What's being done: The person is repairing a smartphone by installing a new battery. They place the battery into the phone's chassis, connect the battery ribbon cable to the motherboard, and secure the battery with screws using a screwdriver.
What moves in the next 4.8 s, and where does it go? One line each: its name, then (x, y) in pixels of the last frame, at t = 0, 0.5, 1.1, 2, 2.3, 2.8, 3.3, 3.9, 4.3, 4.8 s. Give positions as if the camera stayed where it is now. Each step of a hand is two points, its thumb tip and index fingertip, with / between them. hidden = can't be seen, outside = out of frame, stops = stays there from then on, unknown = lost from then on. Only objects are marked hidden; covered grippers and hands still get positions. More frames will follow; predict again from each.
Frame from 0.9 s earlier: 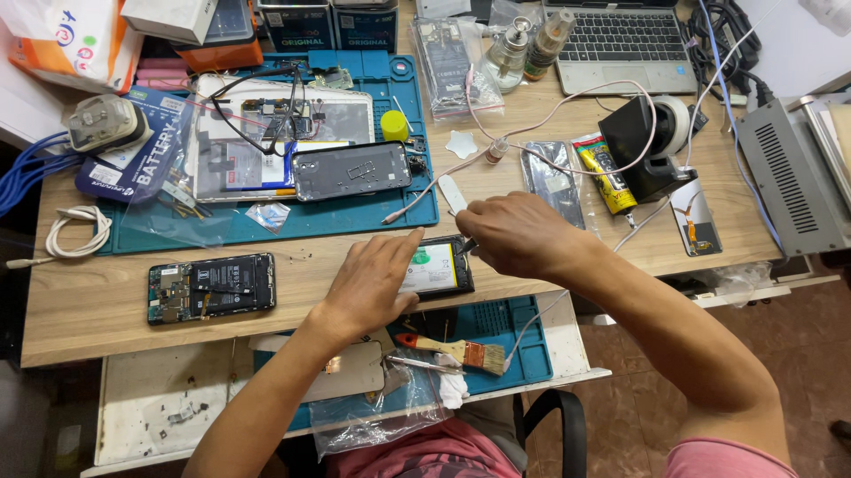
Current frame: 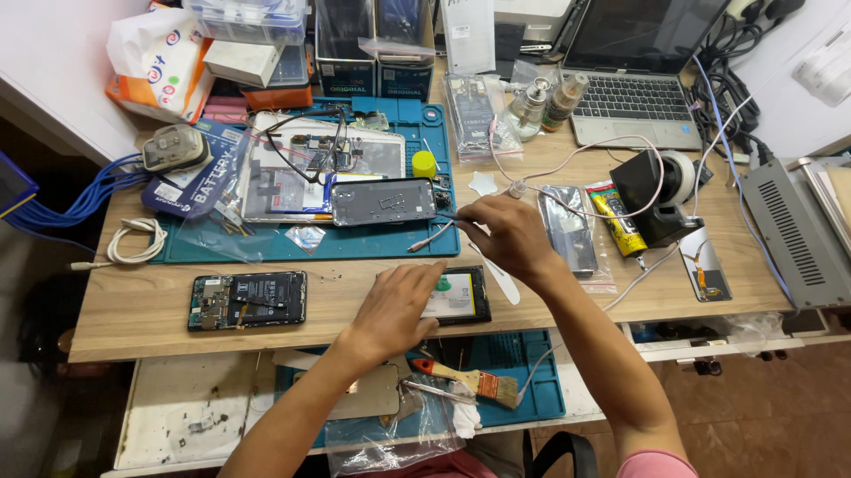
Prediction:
small precision screwdriver: (459, 218) (458, 216) (444, 213) (481, 237) (497, 249) (516, 263) (528, 293) (504, 292) (488, 290) (484, 283)
left hand: (433, 324)/(444, 265) (439, 304)/(434, 258) (410, 211)/(408, 208) (429, 224)/(443, 224) (450, 236)/(454, 236) (465, 249)/(466, 247) (467, 314)/(462, 269) (449, 317)/(456, 273) stops
right hand: (462, 220)/(459, 215) (456, 220)/(454, 212) (447, 216)/(446, 207) (492, 242)/(493, 230) (508, 256)/(510, 243) (517, 266)/(520, 255) (531, 294)/(535, 287) (504, 295)/(513, 293) (493, 292)/(500, 294) (484, 282)/(496, 278)

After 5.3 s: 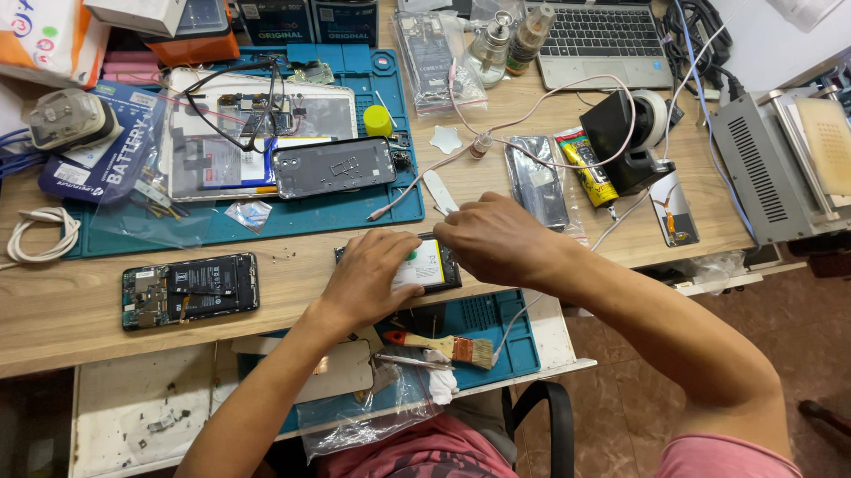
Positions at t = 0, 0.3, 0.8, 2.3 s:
left hand: (416, 286)/(420, 242) (415, 287)/(420, 243) (415, 288)/(419, 243) (375, 249)/(371, 228)
right hand: (460, 251)/(449, 236) (456, 255)/(462, 237) (463, 253)/(467, 241) (398, 189)/(391, 179)

